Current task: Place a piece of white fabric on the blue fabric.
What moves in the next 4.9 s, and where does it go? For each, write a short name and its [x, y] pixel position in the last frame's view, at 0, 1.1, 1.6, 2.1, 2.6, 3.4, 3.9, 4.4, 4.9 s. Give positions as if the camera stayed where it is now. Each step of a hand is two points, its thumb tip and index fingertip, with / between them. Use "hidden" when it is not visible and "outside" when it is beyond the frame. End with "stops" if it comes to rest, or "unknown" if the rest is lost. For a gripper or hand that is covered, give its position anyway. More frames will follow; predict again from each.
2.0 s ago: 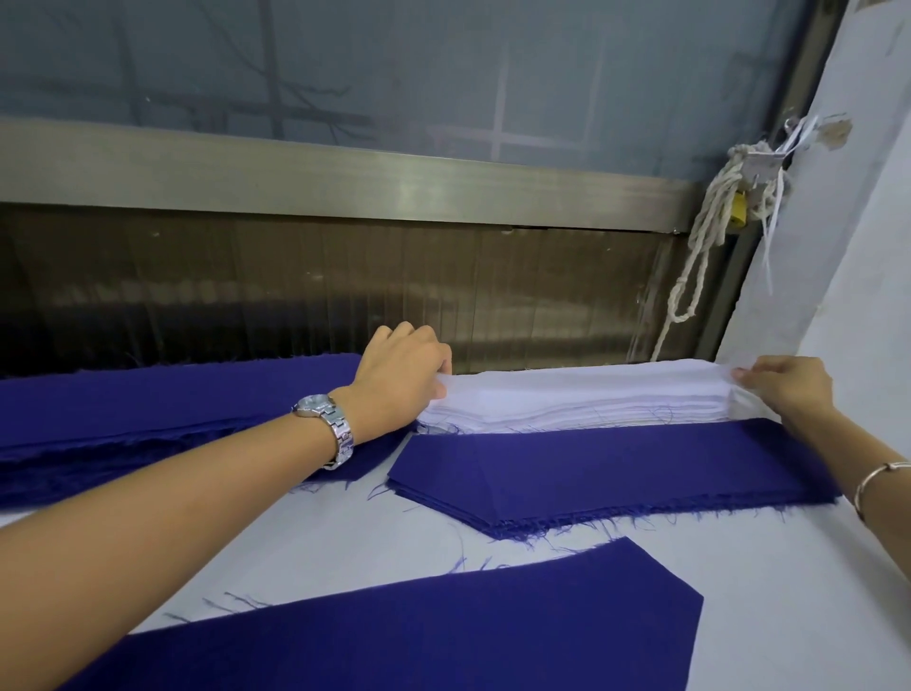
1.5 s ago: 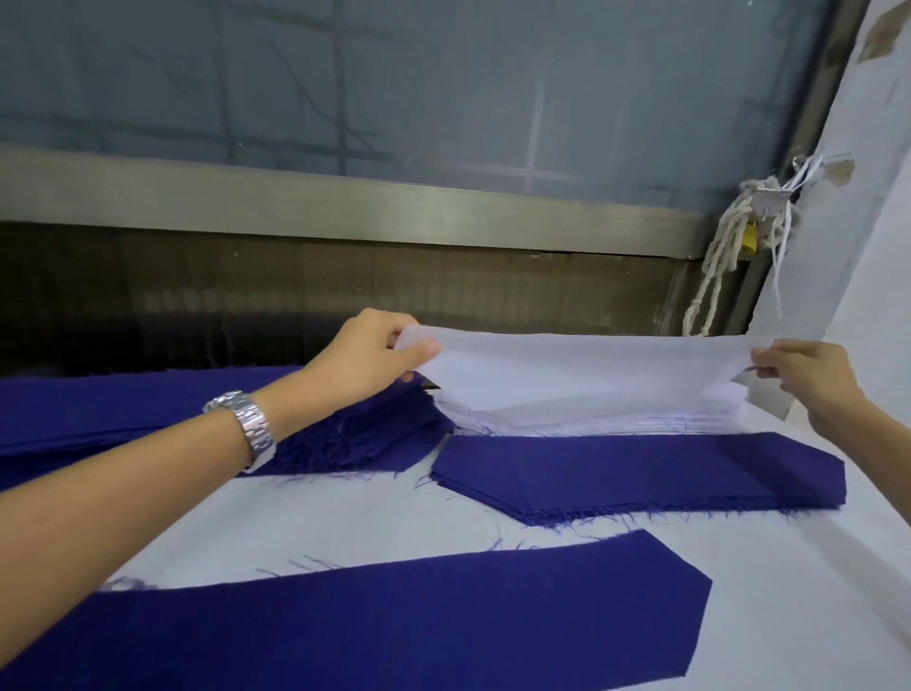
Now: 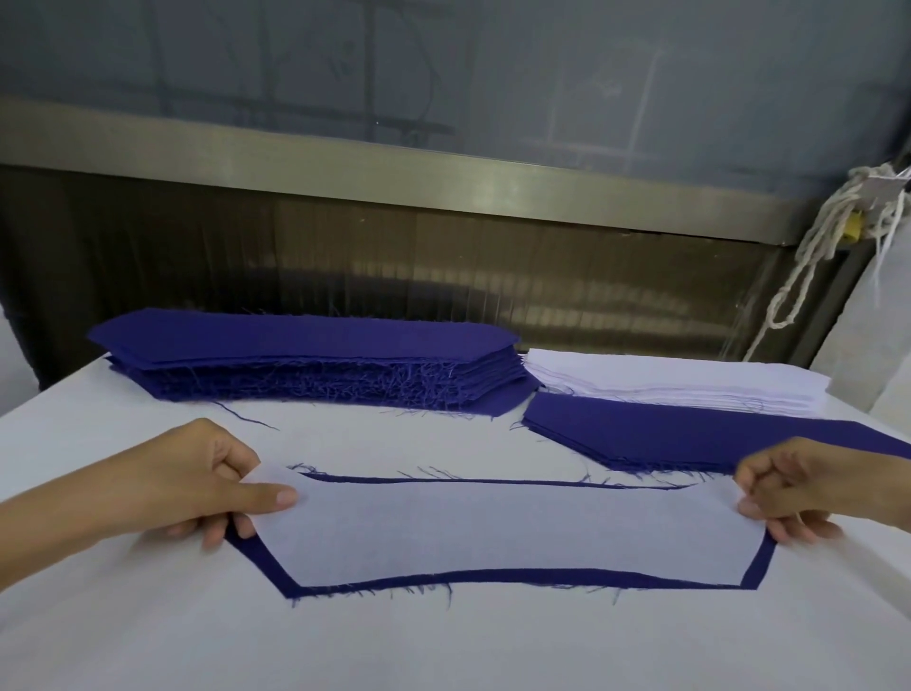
white fabric piece: [505, 527] [499, 526] [507, 516] [524, 528] stops
white fabric piece: [676, 372] [676, 372] [676, 372] [676, 372] [676, 372] [680, 371] [682, 371] [683, 365] [686, 346]
left hand: [307, 507]/[226, 519] [265, 504]/[217, 516] [262, 487]/[220, 498] [463, 382]/[470, 379] [583, 351]/[573, 348] [571, 356]/[560, 354] [571, 359]/[561, 345] [568, 362]/[566, 340] [573, 313]/[563, 324]
right hand: [734, 509]/[748, 508] [742, 505]/[715, 482] [752, 509]/[730, 491] [795, 374]/[794, 384] [819, 374]/[809, 386] [817, 381]/[822, 392] [814, 350]/[815, 353] [822, 375]/[834, 345] [847, 348]/[843, 345]

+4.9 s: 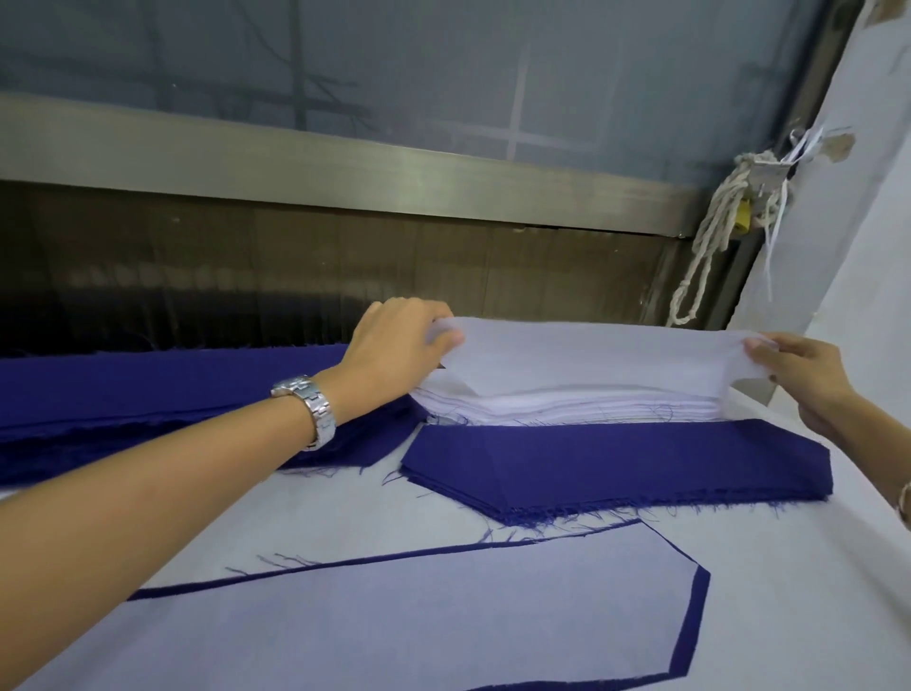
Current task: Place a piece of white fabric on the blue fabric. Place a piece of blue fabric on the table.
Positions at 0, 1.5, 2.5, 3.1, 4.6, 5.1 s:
white fabric piece: [591, 355] [382, 609] [389, 598] [380, 604] stops
blue fabric piece: [164, 385] [164, 385] [164, 385] [164, 385] [216, 376] [226, 366]
left hand: [459, 326]/[449, 340] [10, 652]/outside outside outside outside outside
right hand: [748, 342]/[744, 338] [623, 541]/[626, 543] [635, 557]/[644, 521] [617, 509]/[629, 522] [354, 347]/[373, 329] [374, 339]/[377, 331]

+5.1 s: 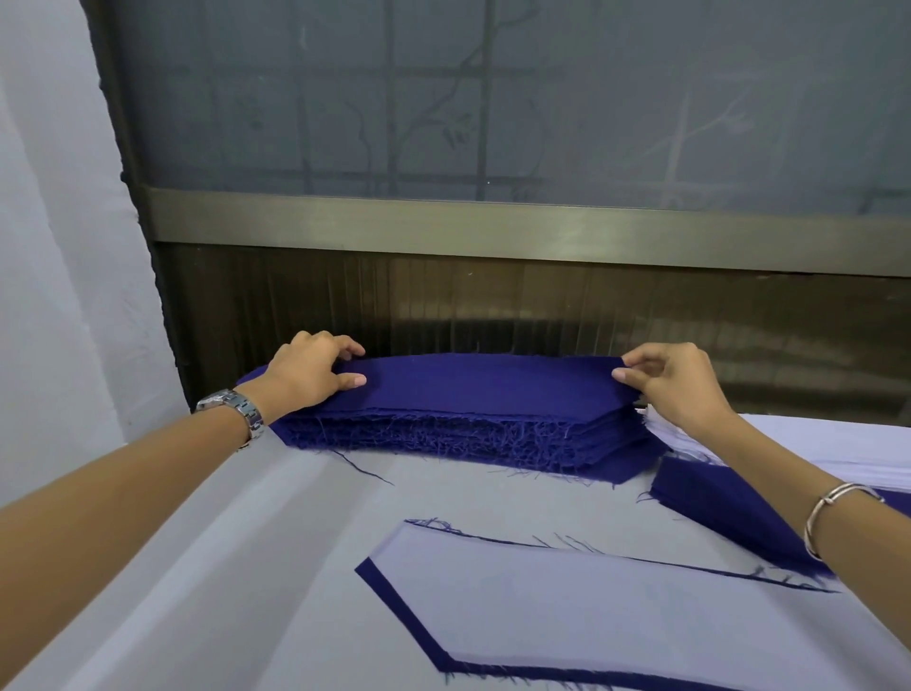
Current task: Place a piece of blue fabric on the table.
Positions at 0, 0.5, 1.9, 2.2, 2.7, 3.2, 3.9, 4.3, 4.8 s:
blue fabric piece: [470, 385] [467, 375] [652, 616] [659, 615] [647, 614] [636, 610] [632, 611] [629, 609] [626, 606]
left hand: [361, 376]/[361, 346] [322, 342]/[314, 336] [417, 526]/[361, 554] [415, 511]/[381, 549] [409, 519]/[360, 530] [385, 500]/[361, 497] [399, 556]/[405, 500] [400, 555]/[398, 518] [395, 547]/[383, 524]
right hand: [614, 374]/[617, 366] [632, 362]/[637, 361] outside outside outside outside outside outside outside/[863, 574]

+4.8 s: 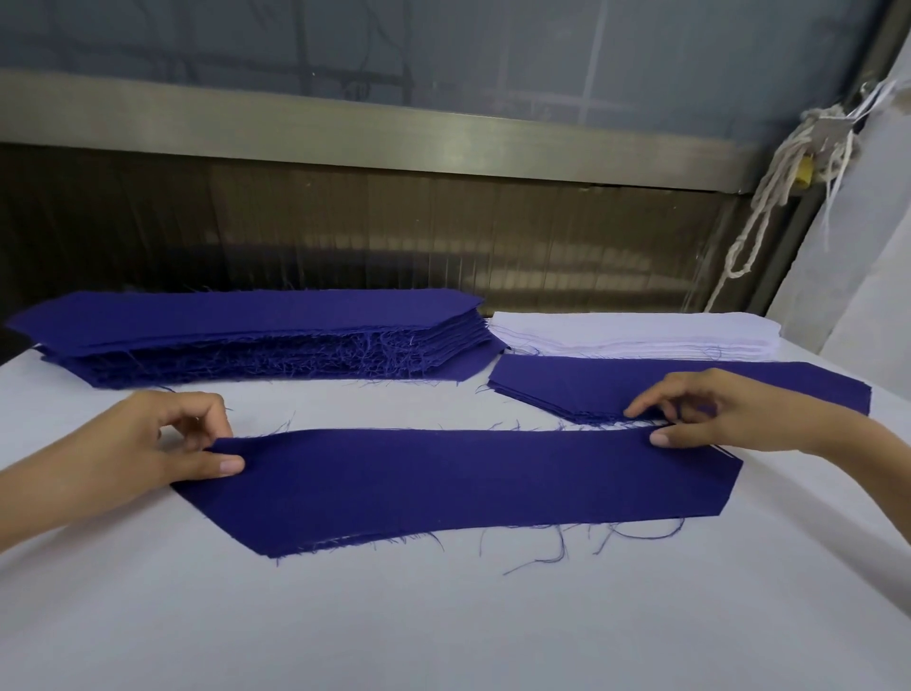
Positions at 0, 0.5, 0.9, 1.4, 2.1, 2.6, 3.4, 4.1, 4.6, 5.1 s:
blue fabric piece: [463, 479] [460, 475] [460, 475] [468, 479] [479, 480] [475, 482] [489, 477] [477, 484] [566, 369] [672, 381]
left hand: [236, 468]/[223, 450] [229, 459]/[191, 447] [236, 457]/[203, 449] [223, 426]/[224, 434] [242, 443]/[234, 452] [242, 445]/[229, 416] [255, 478]/[282, 428] [244, 461]/[270, 436] [395, 358]/[381, 370] [531, 344]/[518, 361]
right hand: [655, 440]/[627, 418] [653, 446]/[643, 432] [663, 432]/[663, 433] [693, 430]/[685, 441] [693, 434]/[690, 442] [690, 447]/[718, 446] [699, 461]/[699, 455] [707, 457]/[685, 451] [762, 335]/[763, 339] [848, 366]/[857, 379]

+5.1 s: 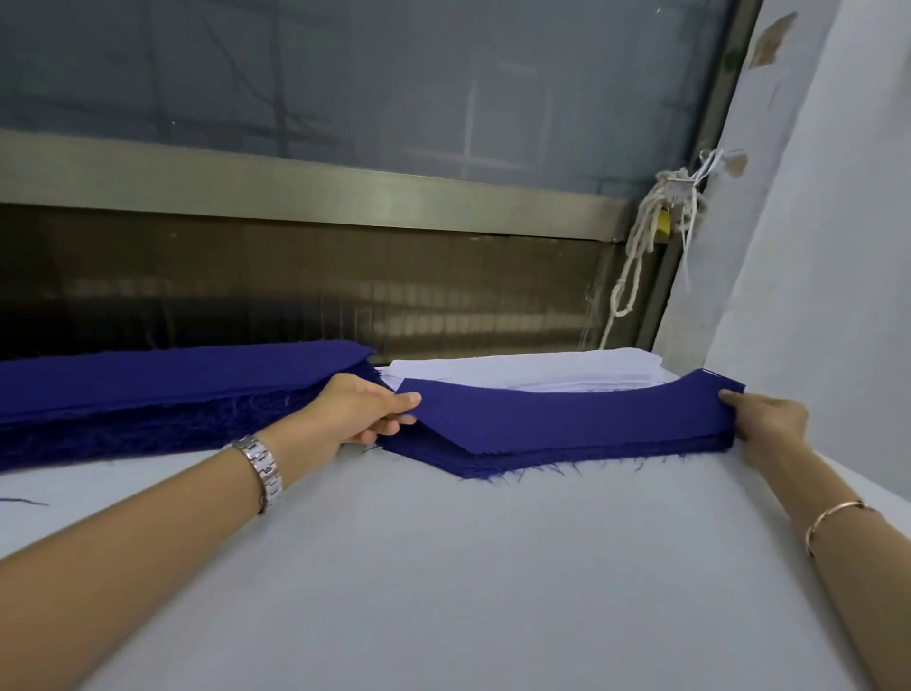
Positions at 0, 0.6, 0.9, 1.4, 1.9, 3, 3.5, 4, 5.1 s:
blue fabric piece: [569, 419] [564, 415] [559, 430] [550, 429] stops
blue fabric piece: [157, 376] [157, 376] [157, 376] [157, 376] [157, 376] [157, 376] [162, 376] [170, 371] [211, 383]
left hand: [421, 395]/[410, 413] [416, 406]/[409, 416] [407, 422]/[397, 436] [395, 405]/[373, 422] [197, 344]/[197, 341] [7, 372]/[41, 348] [7, 373]/[46, 349] [4, 375]/[55, 346] outside
right hand: [715, 395]/[723, 407] [726, 401]/[724, 398] [728, 421]/[729, 425] [726, 416]/[743, 404] [500, 363]/[488, 364] [323, 343]/[339, 336] [325, 342]/[336, 333] [333, 329]/[346, 347] [440, 337]/[444, 347]

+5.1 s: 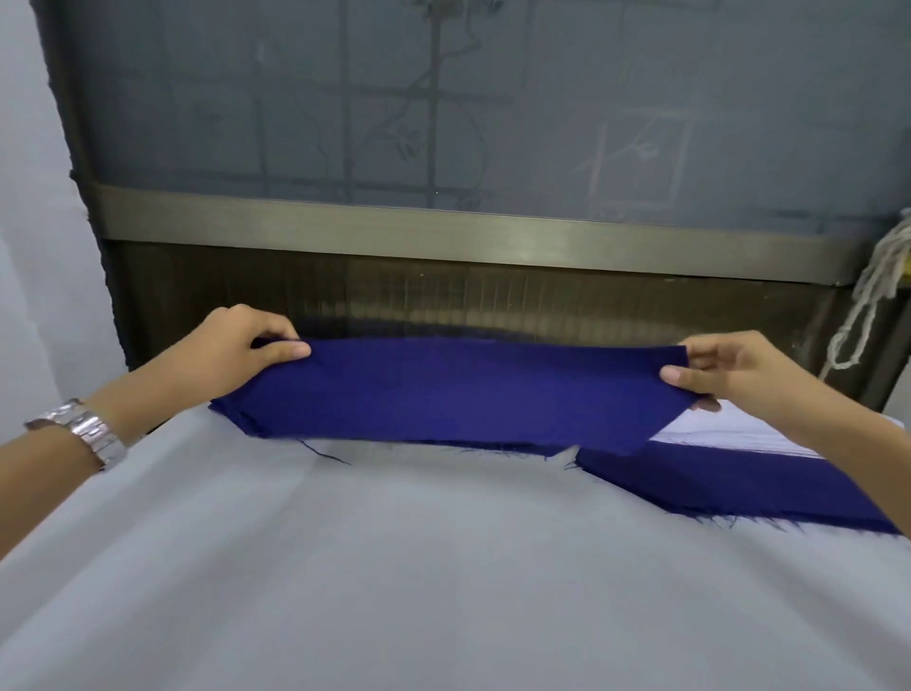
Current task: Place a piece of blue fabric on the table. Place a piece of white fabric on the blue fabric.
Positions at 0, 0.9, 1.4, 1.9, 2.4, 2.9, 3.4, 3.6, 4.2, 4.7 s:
blue fabric piece: [470, 392] [545, 570] [543, 574] [588, 577] stops
white fabric piece: [740, 426] [740, 426] [740, 426] [740, 426] [740, 426] [740, 426] [740, 426] [737, 411] stops
left hand: [304, 345]/[309, 355] [352, 507]/[307, 497] [341, 506]/[305, 481] [367, 454]/[338, 451] [583, 384]/[573, 376] [605, 376]/[599, 398] [616, 398]/[605, 395] [614, 399]/[602, 380] [614, 401]/[599, 388] [614, 401]/[600, 394]
right hand: [658, 374]/[659, 383] [766, 557]/[807, 548] [776, 561]/[809, 556] [783, 563]/[818, 563] [816, 415]/[823, 432] [883, 416]/[879, 435] [877, 420]/[894, 429] [880, 420]/[890, 433] [857, 415]/[867, 415] [877, 396]/[887, 394]

